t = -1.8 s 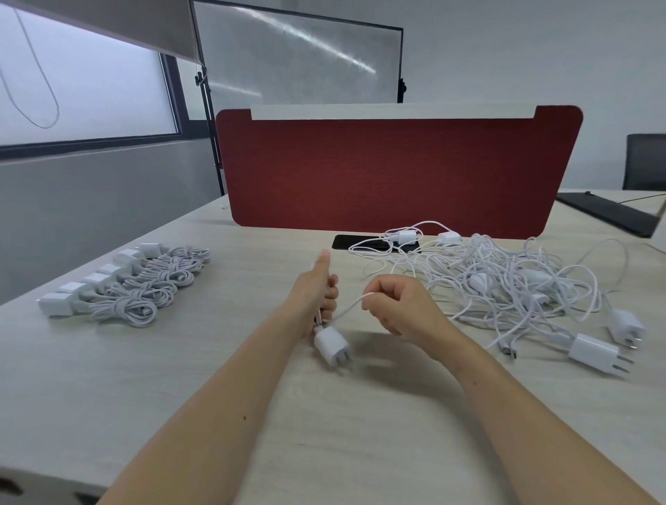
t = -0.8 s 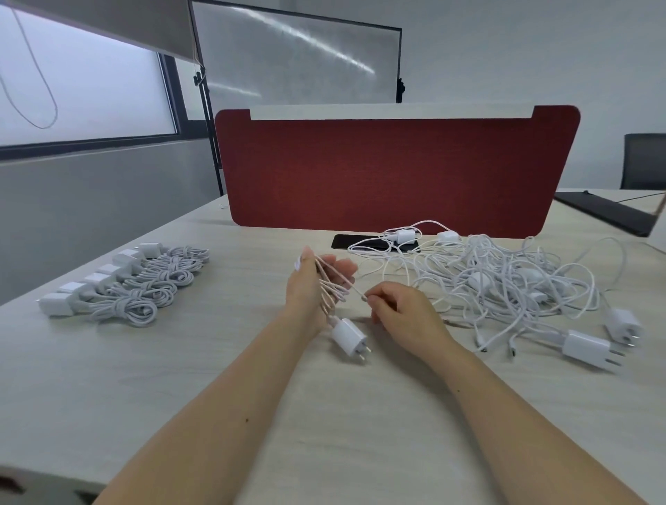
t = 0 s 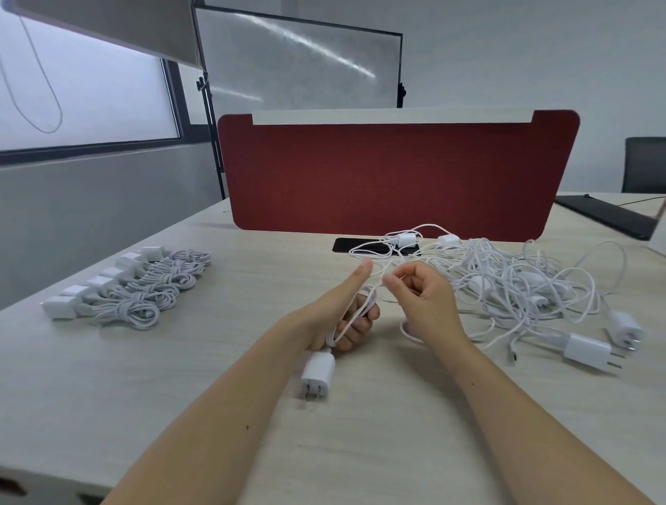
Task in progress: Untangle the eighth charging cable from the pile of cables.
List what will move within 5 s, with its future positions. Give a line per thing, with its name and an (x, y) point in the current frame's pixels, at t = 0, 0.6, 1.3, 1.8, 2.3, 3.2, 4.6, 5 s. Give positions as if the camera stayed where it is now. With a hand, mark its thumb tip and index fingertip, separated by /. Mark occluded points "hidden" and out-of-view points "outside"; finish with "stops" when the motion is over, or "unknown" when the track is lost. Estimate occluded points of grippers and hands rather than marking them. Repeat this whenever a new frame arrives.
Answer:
white charging cable with plug: (341, 329) (340, 322) (319, 316) (325, 308) (333, 326) (347, 328) (337, 321) (333, 319)
left hand: (375, 260)/(371, 316) (348, 256)/(369, 281) (301, 251)/(312, 276) (292, 253)/(313, 264) (360, 262)/(355, 300) (369, 271)/(375, 304) (369, 290)/(375, 308) (355, 274)/(370, 289)
right hand: (384, 277)/(393, 282) (381, 287)/(370, 286) (383, 316)/(391, 295) (366, 310)/(362, 318) (373, 282)/(372, 294) (382, 283)/(376, 289) (406, 292)/(396, 280) (366, 302)/(368, 288)

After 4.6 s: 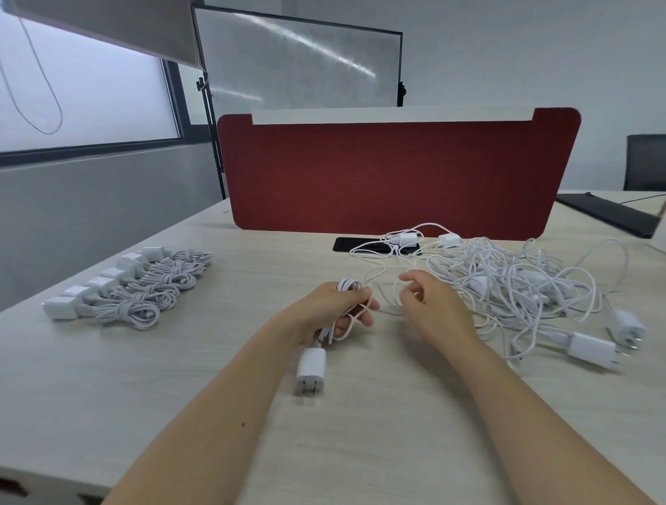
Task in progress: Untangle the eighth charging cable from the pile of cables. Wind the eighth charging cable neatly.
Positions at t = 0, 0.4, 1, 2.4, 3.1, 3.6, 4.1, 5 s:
white charging cable with plug: (337, 321) (333, 318) (335, 326) (362, 295) (356, 289) (368, 298) (365, 284) (363, 298)
left hand: (369, 289)/(375, 308) (355, 273)/(370, 288) (380, 310)/(370, 304) (364, 267)/(351, 288) (347, 255)/(336, 282) (371, 271)/(359, 296) (350, 246)/(350, 275) (356, 247)/(354, 289)
right hand: (406, 291)/(396, 279) (366, 302)/(368, 287) (370, 284)/(368, 282) (375, 280)/(371, 281) (359, 307)/(343, 312) (368, 274)/(371, 290) (365, 284)/(354, 303) (365, 286)/(366, 291)

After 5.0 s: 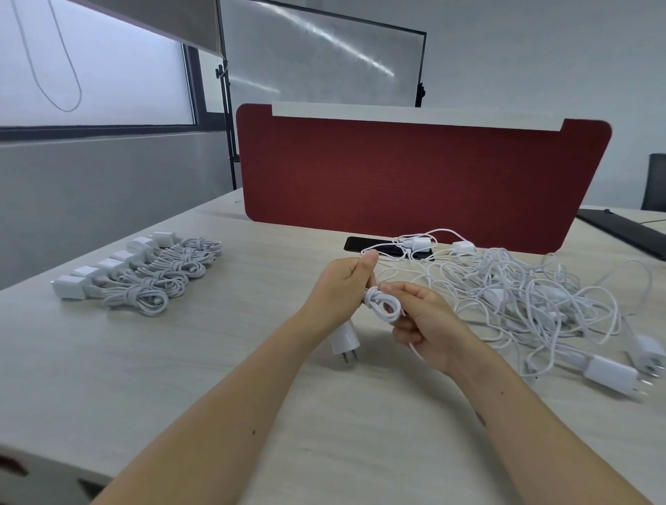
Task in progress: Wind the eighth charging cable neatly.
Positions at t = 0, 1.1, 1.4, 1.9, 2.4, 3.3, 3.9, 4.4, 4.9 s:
white charging cable with plug: (377, 302) (384, 300) (374, 287) (362, 297) (381, 301) (370, 285) (379, 298) (373, 293) (379, 291)
left hand: (373, 249)/(368, 292) (376, 256)/(382, 254) (346, 250)/(358, 246) (353, 254)/(367, 246) (370, 255)/(387, 247) (348, 273)/(366, 268) (385, 280)/(399, 277) (373, 275)/(385, 268) (379, 278)/(389, 269)
right hand: (380, 290)/(381, 295) (387, 277)/(389, 294) (367, 294)/(360, 315) (365, 297)/(364, 310) (385, 278)/(389, 290) (359, 290)/(359, 304) (387, 286)/(382, 308) (393, 281)/(395, 278) (402, 275)/(395, 270)

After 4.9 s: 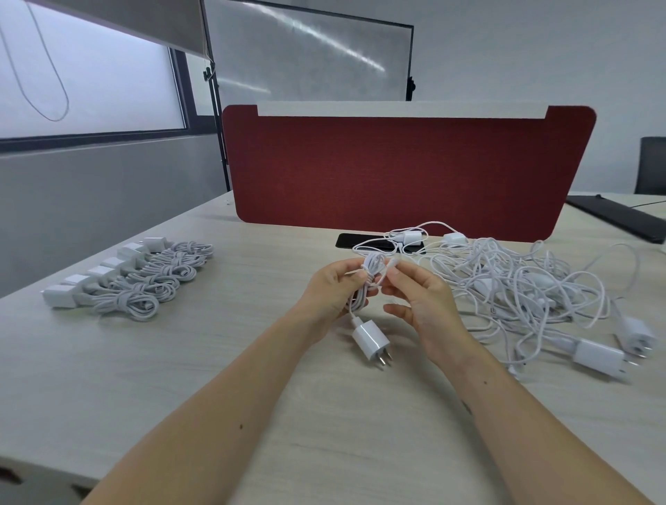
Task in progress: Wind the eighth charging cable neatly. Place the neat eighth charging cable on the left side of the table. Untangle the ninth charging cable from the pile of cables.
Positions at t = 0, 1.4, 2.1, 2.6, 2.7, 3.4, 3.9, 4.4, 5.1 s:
white charging cable with plug: (364, 285) (380, 310) (362, 297) (237, 343) (209, 346) (136, 316) (102, 315) stops
left hand: (366, 272)/(377, 263) (394, 295)/(391, 297) (370, 300)/(338, 313) (221, 354)/(212, 344) (164, 342)/(170, 346) (91, 278)/(98, 280) (164, 272)/(182, 269) (358, 284)/(369, 270) (361, 257)/(364, 251)
right hand: (388, 268)/(382, 263) (396, 269)/(391, 287) (377, 284)/(369, 290) (245, 343)/(242, 333) (198, 351)/(200, 340) (120, 317)/(122, 309) (234, 286)/(227, 273) (395, 291)/(388, 267) (396, 263)/(393, 253)

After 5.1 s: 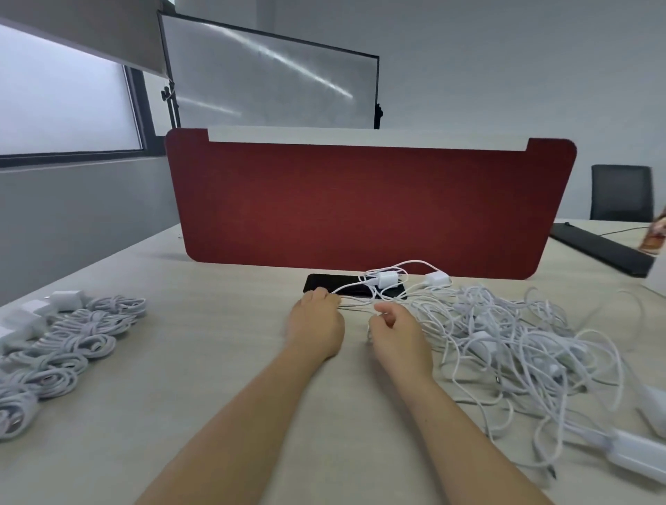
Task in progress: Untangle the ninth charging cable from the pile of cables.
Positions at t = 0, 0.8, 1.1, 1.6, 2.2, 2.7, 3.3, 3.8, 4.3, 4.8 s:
white charging cable with plug: (382, 285) (359, 318) (358, 329) (340, 342) (309, 373) (334, 386) (300, 382) (292, 375) (284, 382) (320, 395)
left hand: (333, 308)/(337, 299) (306, 371)/(337, 337) (321, 375)/(351, 341) (317, 310)/(331, 310) (314, 328)/(327, 331) (292, 301)/(306, 314) (261, 312)/(284, 322) (243, 316)/(262, 311) (216, 326)/(235, 325) (341, 335)/(353, 367)
right hand: (376, 319)/(372, 304) (354, 369)/(344, 356) (339, 384)/(341, 392) (357, 334)/(352, 344) (392, 318)/(372, 332) (357, 354)/(361, 381) (361, 390)/(362, 371) (326, 388)/(305, 350) (337, 363)/(340, 376) (353, 328)/(357, 358)

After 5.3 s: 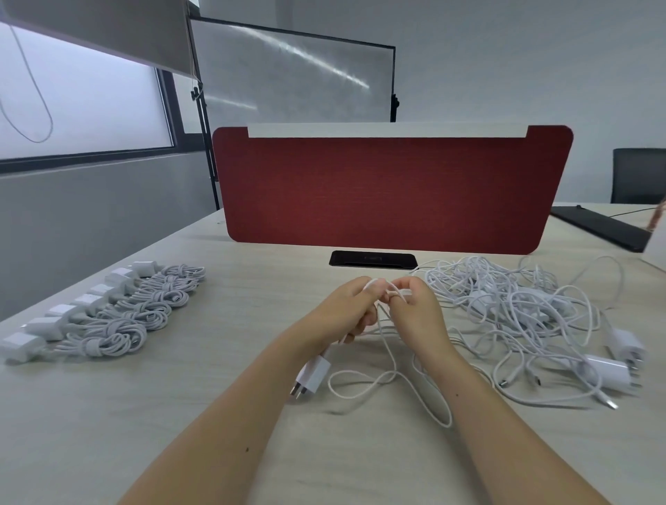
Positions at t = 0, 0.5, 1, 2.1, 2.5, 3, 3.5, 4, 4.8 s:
white charging cable with plug: (359, 331) (326, 319) (319, 323) (327, 340) (322, 319) (312, 322) (333, 340) (329, 336) (308, 319)
left hand: (382, 281)/(387, 300) (302, 246)/(330, 254) (288, 251)/(312, 266) (383, 284)/(375, 322) (319, 251)/(343, 262) (267, 265)/(283, 274) (361, 268)/(373, 322) (340, 258)/(359, 273) (266, 266)/(276, 272)
right hand: (387, 293)/(386, 288) (346, 326)/(355, 322) (370, 323)/(364, 310) (379, 276)/(376, 285) (363, 306)/(358, 308) (372, 302)/(376, 310) (366, 292)/(374, 297) (381, 295)/(381, 291) (387, 321)/(380, 304)

